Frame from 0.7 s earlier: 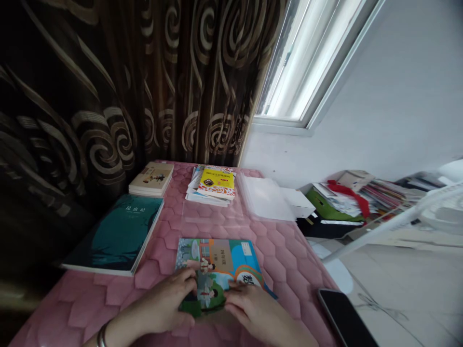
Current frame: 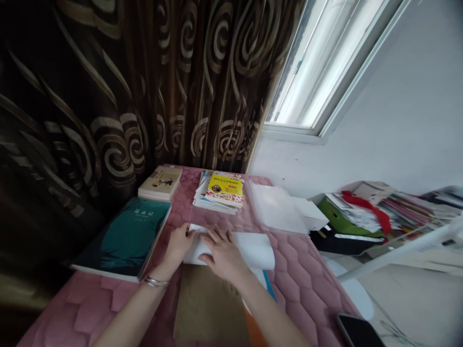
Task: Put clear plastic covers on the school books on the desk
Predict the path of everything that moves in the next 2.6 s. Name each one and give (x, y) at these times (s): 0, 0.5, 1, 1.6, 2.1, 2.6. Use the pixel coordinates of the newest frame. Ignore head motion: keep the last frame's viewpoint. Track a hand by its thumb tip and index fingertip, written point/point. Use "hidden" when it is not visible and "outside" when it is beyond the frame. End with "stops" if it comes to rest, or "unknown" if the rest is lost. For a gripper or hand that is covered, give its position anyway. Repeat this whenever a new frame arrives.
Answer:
clear plastic book cover: (226, 219) (225, 219) (223, 217) (220, 213) (214, 205) (215, 204)
left hand: (193, 232)/(193, 234) (194, 223)/(190, 219) unknown
right hand: (201, 256)/(199, 236) (203, 247)/(204, 233) (202, 248)/(203, 234) (201, 250)/(198, 235) (198, 252)/(196, 233) (197, 253)/(196, 233)

